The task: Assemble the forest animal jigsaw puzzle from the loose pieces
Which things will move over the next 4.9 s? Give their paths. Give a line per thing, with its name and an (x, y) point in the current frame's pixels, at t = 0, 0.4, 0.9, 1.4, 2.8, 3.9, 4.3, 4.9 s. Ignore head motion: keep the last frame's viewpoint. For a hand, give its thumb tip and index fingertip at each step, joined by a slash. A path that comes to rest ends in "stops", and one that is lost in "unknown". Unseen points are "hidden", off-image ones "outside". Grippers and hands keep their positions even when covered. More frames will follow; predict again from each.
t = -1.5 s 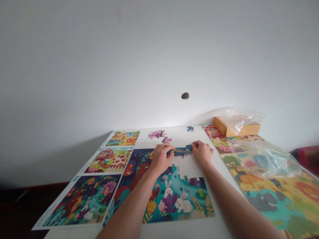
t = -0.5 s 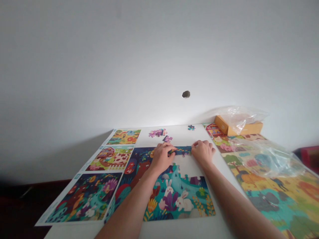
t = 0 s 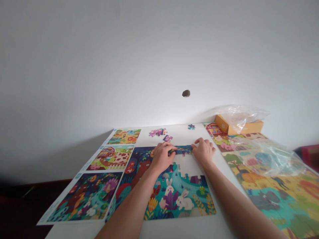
teal and navy puzzle piece: (191, 126) (191, 126) (191, 126) (191, 126) (190, 130) (181, 151) (183, 150) (179, 146)
right hand: (194, 145)/(197, 143) (194, 145)/(196, 144) (192, 146)/(191, 144) (191, 146)/(191, 145) (191, 132)/(193, 127) (186, 150)/(184, 142) (189, 144)/(188, 141) (199, 139)/(197, 137)

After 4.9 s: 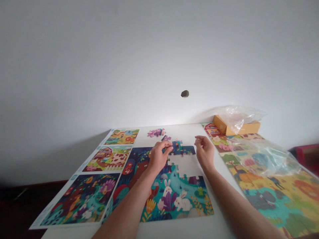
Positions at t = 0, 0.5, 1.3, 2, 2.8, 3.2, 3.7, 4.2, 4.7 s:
teal and navy puzzle piece: (177, 147) (178, 147) (184, 154) (183, 163) (182, 165) (182, 158) (181, 158) (178, 156) (186, 142)
left hand: (171, 147)/(171, 146) (171, 148)/(172, 146) (172, 149)/(174, 150) (173, 150)/(175, 150) (178, 157)/(171, 168) (167, 145)/(166, 156) (164, 144)/(165, 155) (169, 147)/(171, 147) (166, 145)/(168, 143)
right hand: (198, 140)/(195, 138) (191, 143)/(187, 141) (185, 148)/(181, 147) (180, 163)/(180, 163) (181, 160)/(181, 161) (181, 151)/(181, 152) (182, 154)/(180, 151) (183, 152)/(179, 150) (190, 145)/(188, 136)

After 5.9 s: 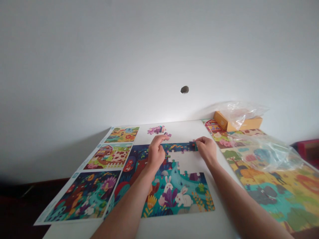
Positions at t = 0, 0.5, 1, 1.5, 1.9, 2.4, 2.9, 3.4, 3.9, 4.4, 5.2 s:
teal and navy puzzle piece: (193, 145) (192, 152) (192, 154) (192, 155) (192, 155) (193, 155) (193, 155) (193, 155) (193, 155) (188, 151) (188, 156)
left hand: (160, 148)/(169, 139) (176, 153)/(183, 154) (175, 152)/(182, 154) (175, 153)/(181, 155) (176, 155)/(183, 155) (180, 160)/(190, 158) (179, 160)/(190, 158) (179, 160)/(189, 158) (179, 160)/(189, 156) (176, 153)/(183, 145) (180, 156)/(182, 155)
right hand: (199, 143)/(195, 143) (198, 148)/(195, 149) (199, 150)/(196, 151) (199, 152)/(197, 150) (196, 151)/(197, 151) (196, 151)/(198, 151) (201, 147)/(200, 149) (200, 146)/(201, 151) (195, 149)/(198, 149) (191, 147)/(190, 144) (188, 149)/(186, 145)

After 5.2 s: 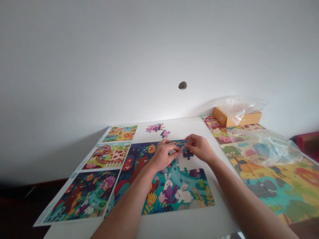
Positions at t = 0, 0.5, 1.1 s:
left hand: (179, 153)/(181, 152) (178, 151)/(179, 150) (174, 146)/(178, 147)
right hand: (187, 146)/(185, 142) (185, 149)/(181, 144) (181, 152)/(178, 151)

